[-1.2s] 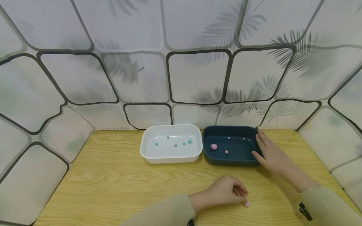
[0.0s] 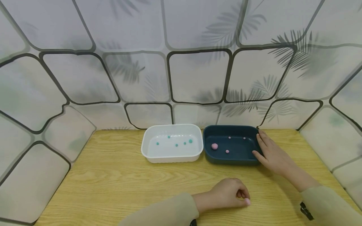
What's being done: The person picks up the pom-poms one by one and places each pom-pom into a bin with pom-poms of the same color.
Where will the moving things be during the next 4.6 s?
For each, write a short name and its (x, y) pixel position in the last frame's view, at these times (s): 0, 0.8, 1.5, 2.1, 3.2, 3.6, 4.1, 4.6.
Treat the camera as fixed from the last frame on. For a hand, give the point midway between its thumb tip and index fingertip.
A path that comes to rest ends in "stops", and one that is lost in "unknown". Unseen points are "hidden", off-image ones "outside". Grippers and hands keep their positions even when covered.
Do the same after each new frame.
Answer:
medium pink pom-pom: (248, 202) (247, 197) (248, 189) (244, 165) (223, 141) (222, 141) (221, 139) (228, 148)
left hand: (248, 201) (248, 198) (249, 189) (246, 164) (225, 142) (224, 141) (222, 139) (221, 138)

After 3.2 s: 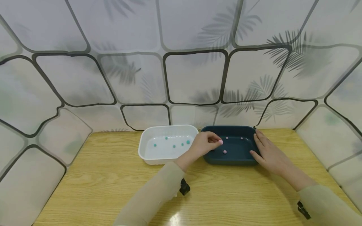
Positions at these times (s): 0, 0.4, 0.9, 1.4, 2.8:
medium pink pom-pom: (221, 142) (220, 141) (219, 139) (225, 148) (225, 148)
left hand: (222, 142) (221, 141) (220, 139) (218, 139) (213, 144)

